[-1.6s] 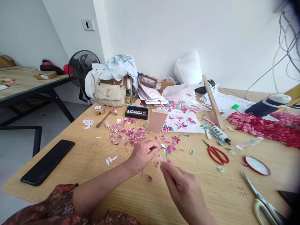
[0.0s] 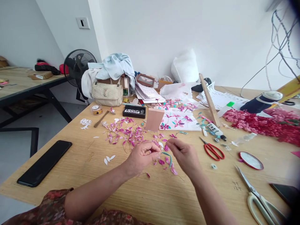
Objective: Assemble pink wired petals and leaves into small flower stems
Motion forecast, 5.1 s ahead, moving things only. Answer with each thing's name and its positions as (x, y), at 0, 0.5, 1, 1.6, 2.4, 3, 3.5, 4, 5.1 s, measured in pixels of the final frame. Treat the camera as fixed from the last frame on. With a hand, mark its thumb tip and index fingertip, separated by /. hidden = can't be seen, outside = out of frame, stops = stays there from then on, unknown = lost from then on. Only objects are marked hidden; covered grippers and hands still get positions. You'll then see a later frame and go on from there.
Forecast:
teal thread-wrapped wired leaf: (169, 156) (171, 160) hidden hidden (172, 163) (167, 156) (173, 162) (164, 151) (165, 146)
left hand: (161, 153)/(161, 157) (164, 157)/(165, 160) (161, 153)/(163, 158) (163, 152)/(164, 157) (167, 158)/(167, 163) (165, 154)/(164, 159) (167, 156)/(168, 161) (160, 148)/(161, 151) (160, 145)/(165, 145)
right hand: (169, 143)/(167, 148) (174, 145)/(171, 148) (167, 160)/(162, 165) (167, 159)/(164, 164) (170, 149)/(169, 154) (166, 162)/(164, 171) (169, 142)/(170, 147) (160, 162)/(159, 172) (165, 150)/(165, 151)

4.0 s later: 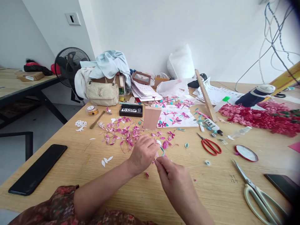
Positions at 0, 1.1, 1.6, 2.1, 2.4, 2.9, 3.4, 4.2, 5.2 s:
teal thread-wrapped wired leaf: (162, 149) (163, 145) (163, 144) (162, 141) (158, 140) (161, 146) (164, 142) hidden (168, 145)
left hand: (158, 147)/(159, 150) (158, 144)/(163, 144) (160, 144)/(159, 147) (157, 140)/(156, 144) (154, 140)/(154, 143) (155, 145)/(159, 149) (157, 141)/(158, 144) (160, 147)/(163, 151) (159, 145)/(160, 147)
right hand: (158, 161)/(157, 171) (163, 149)/(163, 150) (165, 144)/(162, 145) (165, 148)/(161, 147) (154, 149)/(152, 143) (158, 156)/(154, 161) (160, 156)/(156, 161) (174, 159)/(168, 160) (162, 158)/(161, 164)

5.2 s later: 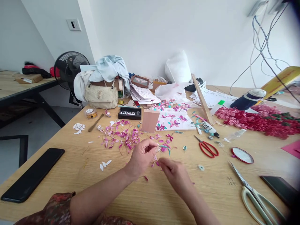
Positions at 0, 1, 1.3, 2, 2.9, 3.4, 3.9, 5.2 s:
teal thread-wrapped wired leaf: (166, 148) (173, 163) (167, 150) (172, 152) (166, 148) (165, 148) (163, 148) (165, 149)
left hand: (158, 148)/(159, 150) (163, 160)/(165, 165) (159, 149)/(160, 152) (164, 148)/(164, 152) (162, 149)/(163, 152) (162, 149)/(164, 153) (160, 150)/(162, 152) (163, 154)/(163, 153)
right hand: (161, 161)/(159, 168) (174, 144)/(172, 148) (160, 169)/(158, 177) (163, 164)/(164, 174) (166, 149)/(167, 152) (165, 148)/(166, 151) (163, 147)/(166, 149) (163, 149)/(164, 150)

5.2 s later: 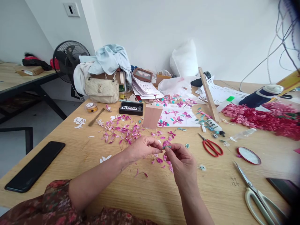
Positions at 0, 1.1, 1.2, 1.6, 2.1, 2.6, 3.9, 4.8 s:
teal thread-wrapped wired leaf: (167, 147) (165, 146) (165, 146) (166, 149) (165, 149) (164, 148) (159, 137) (158, 136)
left hand: (164, 153)/(165, 151) (164, 150)/(161, 150) (164, 150)/(160, 150) (166, 154)/(162, 153) (167, 154)/(162, 153) (164, 153)/(162, 153) (159, 141)/(159, 142) (160, 142)/(159, 143)
right hand: (165, 148)/(166, 149) (166, 148)/(166, 146) (167, 148)/(167, 147) (169, 146)/(169, 151) (166, 147)/(166, 150) (164, 147)/(165, 149) (167, 145)/(159, 145) (156, 148)/(158, 154)

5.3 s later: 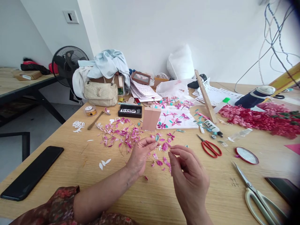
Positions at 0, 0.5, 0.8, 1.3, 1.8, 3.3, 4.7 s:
teal thread-wrapped wired leaf: (157, 138) (156, 138) (154, 137) (155, 140) (159, 143) (166, 148) (169, 145)
left hand: (158, 144)/(157, 143) (157, 143)/(156, 144) (156, 143)/(154, 143) (155, 147)/(153, 145) (159, 148)/(157, 148) (162, 151)/(162, 155) (163, 147)/(165, 150)
right hand: (169, 153)/(168, 152) (157, 150)/(157, 151) (163, 150)/(159, 149) (167, 150)/(164, 154) (170, 151)/(168, 139) (165, 147)/(164, 150) (165, 145)/(165, 149)

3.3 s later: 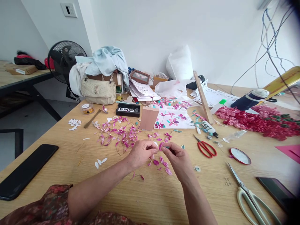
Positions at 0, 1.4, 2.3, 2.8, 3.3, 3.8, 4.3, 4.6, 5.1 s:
teal thread-wrapped wired leaf: (163, 148) (166, 145) (157, 146) (156, 143) (155, 141) (160, 154) (150, 137) (150, 136) (153, 136)
left hand: (159, 150)/(159, 155) (160, 147)/(162, 149) (155, 150)/(156, 155) (150, 145)/(152, 149) (152, 145)/(152, 146) (154, 153)/(155, 159) (145, 139)/(148, 139) (147, 139)/(149, 142) (151, 139)/(152, 141)
right hand: (162, 147)/(161, 150) (161, 145)/(162, 149) (159, 145)/(158, 153) (156, 154)/(153, 161) (153, 148)/(152, 153) (157, 146)/(158, 154) (148, 145)/(145, 148) (149, 145)/(147, 152) (158, 143)/(158, 136)

